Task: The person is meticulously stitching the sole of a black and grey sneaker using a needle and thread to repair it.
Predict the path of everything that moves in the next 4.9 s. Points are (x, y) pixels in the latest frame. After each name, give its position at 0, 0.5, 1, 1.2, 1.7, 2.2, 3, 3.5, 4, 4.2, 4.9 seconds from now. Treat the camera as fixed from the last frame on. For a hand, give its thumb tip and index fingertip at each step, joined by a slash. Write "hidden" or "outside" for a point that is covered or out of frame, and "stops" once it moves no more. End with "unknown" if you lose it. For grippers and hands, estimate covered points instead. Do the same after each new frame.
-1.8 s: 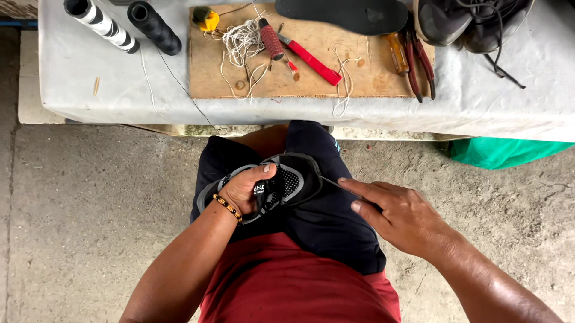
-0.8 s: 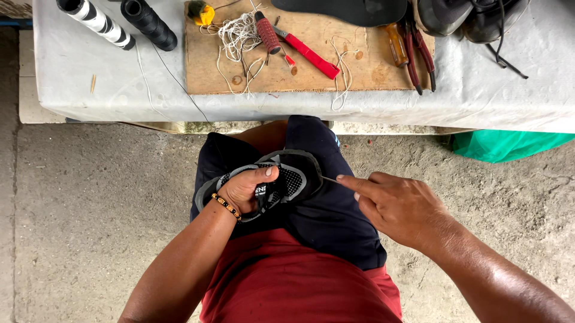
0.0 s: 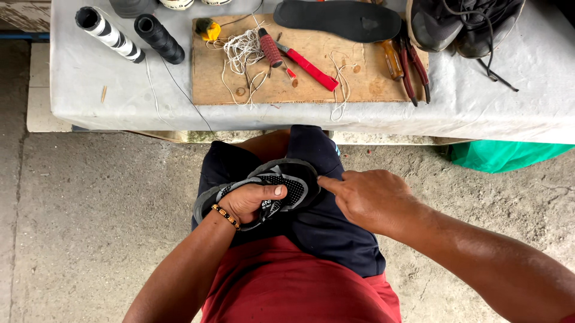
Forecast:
black and grey sneaker: (268, 190) (282, 185) (282, 187) (282, 187) (282, 187) (284, 187) (284, 183) (285, 192) (288, 192) (289, 189) (284, 191)
stitching awl needle with wooden handle: (322, 182) (347, 169) (351, 170) (353, 172) (357, 171) (356, 171) (355, 171) (348, 172) (348, 173) (351, 172) (348, 177)
left hand: (281, 195)/(294, 183) (262, 189)/(262, 199) (211, 202)/(213, 202) (194, 201)/(187, 185) (225, 207)/(226, 200) (239, 210)/(247, 199) (251, 197)/(257, 195) (280, 188)/(287, 193) (277, 187)/(282, 191) (262, 198)/(266, 202) (259, 212)/(263, 214)
right hand: (340, 188)/(320, 176) (376, 173)/(353, 167) (374, 177)/(351, 168) (376, 180)/(352, 170) (377, 178)/(357, 169) (375, 179)/(357, 169) (366, 176)/(351, 166) (367, 177)/(349, 168) (369, 177)/(350, 169) (371, 172)/(351, 166) (365, 178)/(352, 173)

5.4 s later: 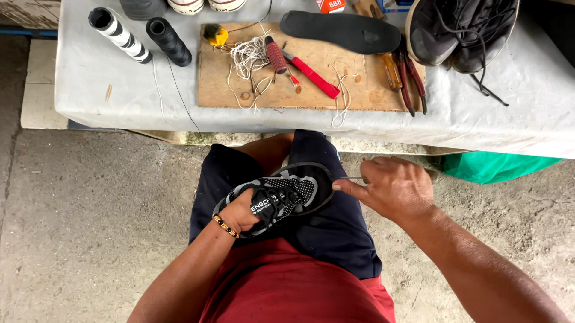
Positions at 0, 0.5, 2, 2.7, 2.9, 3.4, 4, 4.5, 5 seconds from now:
stitching awl needle with wooden handle: (356, 178) (404, 185) (354, 187) (430, 212) (430, 214) (371, 197) (345, 174) (340, 174) (366, 168)
black stitching thread: (341, 178) (367, 177) (344, 187) (385, 178) (389, 176) hidden hidden hidden hidden
left hand: (254, 224)/(257, 226) (254, 213)/(257, 215) (250, 219)/(256, 211) (260, 219)/(264, 210) (261, 216)/(256, 214) (265, 219)/(260, 211) (254, 209)/(243, 208) (240, 200)/(223, 222) (308, 204)/(301, 187)
right hand: (338, 182)/(373, 184) (404, 169)/(393, 186) (370, 191)/(354, 186) (455, 198)/(454, 144) (465, 193)/(504, 130) (354, 185)/(349, 188) (329, 183)/(348, 183) (326, 182)/(346, 187) (362, 176)/(355, 162)

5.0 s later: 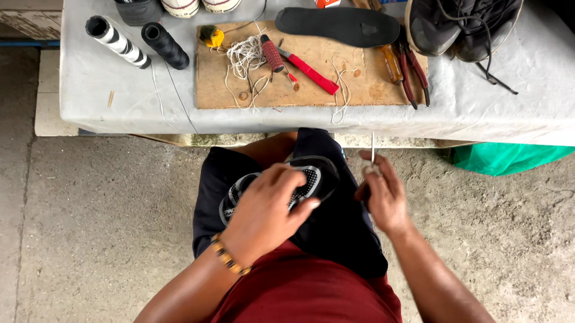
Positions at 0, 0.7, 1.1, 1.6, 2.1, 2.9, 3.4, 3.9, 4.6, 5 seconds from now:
black and grey sneaker: (287, 187) (277, 190) (275, 190) (275, 191) (272, 192) (286, 191) (282, 192) (282, 195) (273, 192) (277, 191)
stitching awl needle with wooden handle: (372, 161) (358, 184) (356, 183) (354, 178) (341, 174) (347, 180) (343, 179) (341, 180) (331, 187) (343, 192)
left hand: (312, 199)/(305, 182) (331, 178)/(328, 173) (327, 177)/(325, 173) (333, 178)/(330, 172) (332, 176)/(329, 173) (292, 184)/(285, 180) (280, 194)/(268, 182) (283, 183)/(297, 185) (313, 186)/(317, 181) (318, 190)/(320, 182)
right hand: (368, 169)/(360, 155) (373, 195)/(360, 178) (374, 195)/(358, 180) (382, 188)/(359, 178) (373, 183)/(345, 171) (369, 183)/(349, 173) (364, 185)/(343, 175) (362, 184)/(340, 175) (355, 188)/(333, 184) (361, 193)/(343, 191)

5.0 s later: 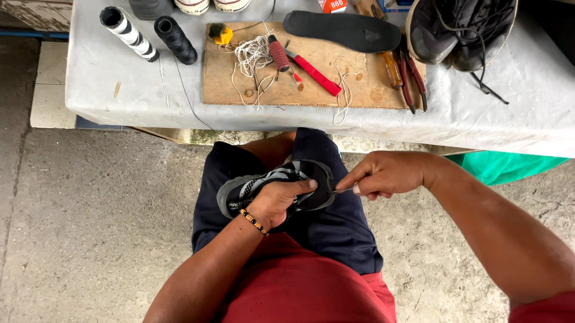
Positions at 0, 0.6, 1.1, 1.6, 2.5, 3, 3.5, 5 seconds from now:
stitching awl needle with wooden handle: (341, 190) (347, 175) (347, 174) (348, 175) (347, 178) (347, 179) (346, 177) (353, 174)
left hand: (317, 187)/(318, 181) (292, 196)/(291, 194) (263, 202)/(266, 200) (254, 218)/(252, 215) (216, 268)/(224, 259) (261, 192)/(266, 189) (281, 216)/(280, 209) (266, 237)/(267, 230)
right hand: (359, 191)/(341, 189) (367, 178)/(346, 172) (363, 176)/(348, 170) (361, 178)/(346, 171) (365, 184)/(346, 174) (363, 182)/(347, 175) (363, 179)/(344, 171) (340, 178)/(369, 181)

